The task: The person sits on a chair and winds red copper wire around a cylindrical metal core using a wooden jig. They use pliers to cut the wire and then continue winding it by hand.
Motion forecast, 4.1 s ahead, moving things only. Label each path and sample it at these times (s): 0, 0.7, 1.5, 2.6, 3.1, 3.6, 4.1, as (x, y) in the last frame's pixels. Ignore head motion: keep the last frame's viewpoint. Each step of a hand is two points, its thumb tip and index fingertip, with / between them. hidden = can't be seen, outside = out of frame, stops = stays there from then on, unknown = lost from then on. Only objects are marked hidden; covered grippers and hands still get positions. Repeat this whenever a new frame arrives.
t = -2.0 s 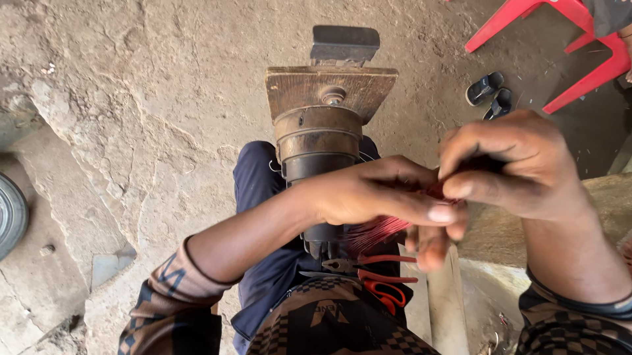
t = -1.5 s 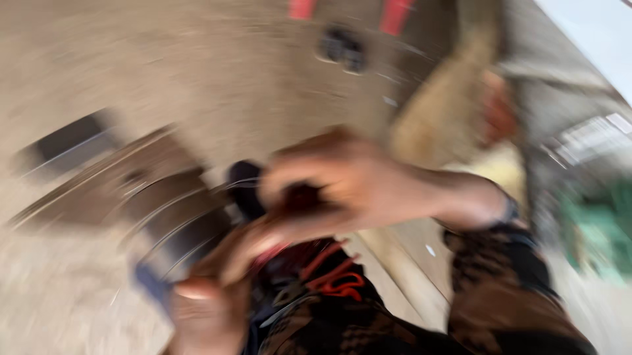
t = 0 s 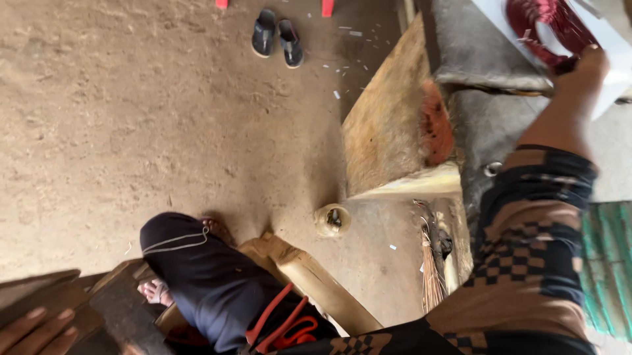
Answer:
stepped cylindrical winding jig with wooden plate: (69, 320) (34, 281) (53, 262) outside outside outside outside
left hand: outside/(81, 321) (93, 252)/(73, 251) (61, 197)/(40, 222) outside outside outside outside
right hand: (625, 26)/(623, 27) (215, 247)/(174, 230) (159, 251)/(142, 244) (99, 187)/(89, 173) (104, 189)/(101, 176) stops

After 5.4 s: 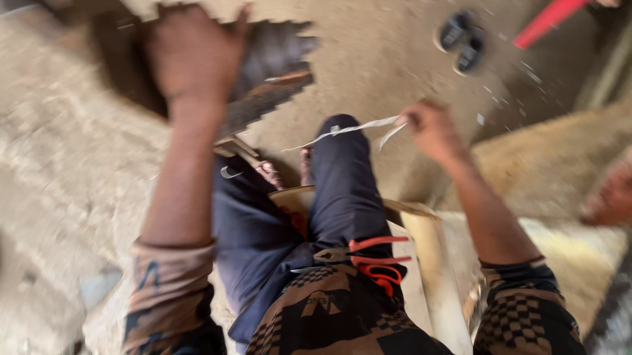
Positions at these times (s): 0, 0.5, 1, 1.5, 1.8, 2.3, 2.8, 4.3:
stepped cylindrical winding jig with wooden plate: (188, 64) (200, 63) (185, 72) (184, 78) (190, 61) (202, 64) (194, 69) (191, 72)
knotted white string: (355, 127) (398, 155) (352, 170) stops
thin red copper wire strand: hidden hidden hidden hidden hidden hidden (367, 121) (285, 55)
left hand: (248, 12)/(201, 31) (229, 13)/(187, 36) (230, 31)/(176, 19) (235, 32)/(198, 65) (245, 22)/(209, 59) (250, 25)/(213, 41) (263, 43)/(225, 32) (260, 84)/(225, 27)
right hand: (406, 120)/(409, 117) (437, 206)/(436, 204) (427, 181)/(426, 171) (495, 13)/(504, 5) outside outside (372, 76)/(371, 91) (307, 49)/(302, 51)

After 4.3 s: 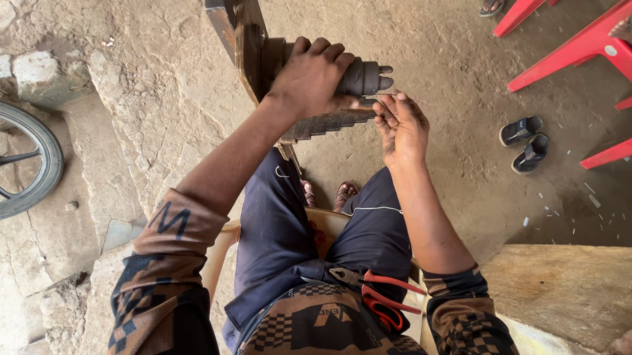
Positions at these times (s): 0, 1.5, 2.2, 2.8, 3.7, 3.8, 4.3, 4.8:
stepped cylindrical winding jig with wooden plate: (301, 79) (319, 96) (316, 90) (318, 87) (314, 86) stops
thin red copper wire strand: (380, 95) (424, 118) (412, 106) (402, 96) (395, 116) (391, 115) (389, 111) (395, 105)
small pink cloth: (318, 238) (321, 235) (342, 212) (411, 106) (406, 123) (404, 124) (408, 120) (412, 114)
left hand: (350, 109)/(343, 56) (343, 97)/(346, 85) (349, 97)/(359, 64) (353, 108)/(364, 68) (346, 124)/(331, 89) (354, 120)/(341, 75) (349, 119)/(354, 61) (341, 93)/(355, 62)
right hand: (401, 97)/(395, 97) (332, 232)/(328, 228) (348, 214)/(346, 204) (407, 106)/(411, 100) (407, 123)/(407, 110) (405, 122)/(408, 111) (415, 124)/(412, 110) (419, 119)/(415, 106)

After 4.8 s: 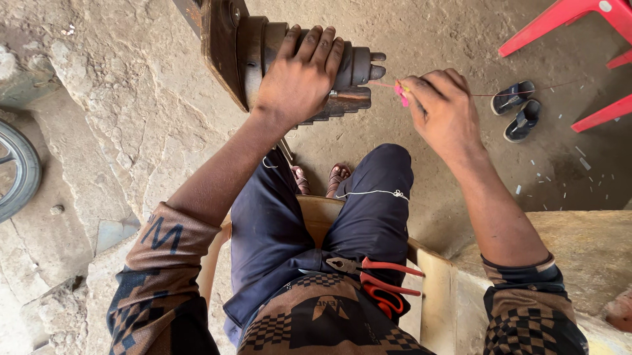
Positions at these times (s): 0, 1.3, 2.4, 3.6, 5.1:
thin red copper wire strand: (382, 84) (387, 84) hidden (374, 111) (377, 115)
small pink cloth: (401, 93) (409, 86) (379, 115) (359, 169) (361, 160)
left hand: (322, 73)/(335, 37) (327, 72)/(338, 41) (329, 81)/(342, 55) (331, 90)/(346, 63) (329, 100)/(349, 58)
right hand: (409, 97)/(404, 83) (422, 90)/(418, 73) (377, 112)/(380, 123) (371, 160)/(366, 163) (362, 159)/(361, 164)

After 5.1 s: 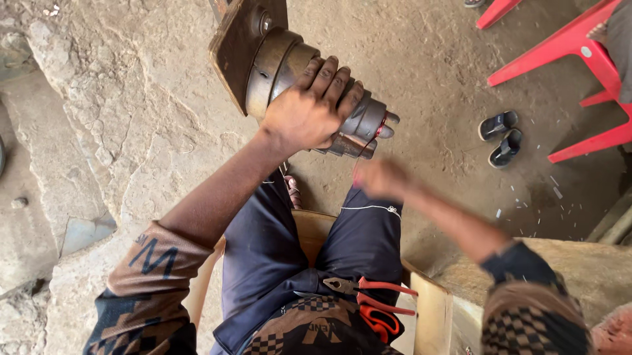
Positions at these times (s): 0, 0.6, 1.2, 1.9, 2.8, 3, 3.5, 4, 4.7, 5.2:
thin red copper wire strand: (376, 135) (373, 142) (385, 142) (383, 137) (386, 137) (383, 145) (390, 152) (389, 143) (385, 146) (389, 138)
small pink cloth: (357, 178) (344, 210) (408, 158) (358, 183) (355, 189) (394, 159) (418, 123) (421, 120) (424, 116) hidden
left hand: (332, 121)/(356, 82) (337, 121)/(359, 81) (341, 129)/(365, 89) (338, 120)/(365, 81) (337, 125)/(363, 84) (338, 133)/(361, 93) (344, 137)/(366, 99) (338, 130)/(365, 92) (335, 133)/(363, 94) (340, 126)/(362, 85)
right hand: (359, 177)/(357, 182) (350, 208)/(352, 210) (413, 168)/(402, 160) (360, 185)/(362, 182) (360, 188)/(361, 184) (402, 167)/(395, 165) (420, 138)/(419, 140) (376, 156)/(383, 161) (415, 145)/(408, 147) (389, 152)/(395, 151)

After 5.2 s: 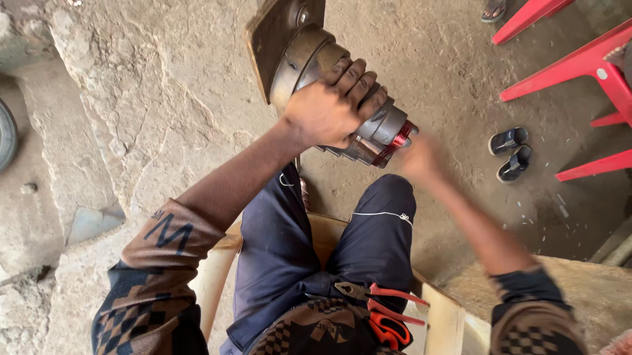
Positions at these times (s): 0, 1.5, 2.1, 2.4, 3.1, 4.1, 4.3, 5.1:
small pink cloth: hidden (433, 111) (346, 210) (363, 189) (414, 127) (455, 82) (349, 193) (424, 102)
right hand: (397, 154)/(403, 153) (428, 116)/(422, 115) (368, 190)/(367, 185) (393, 147)/(402, 133) (421, 143)/(418, 145) (452, 101)/(445, 111) (347, 188)/(346, 189) (424, 113)/(423, 117)

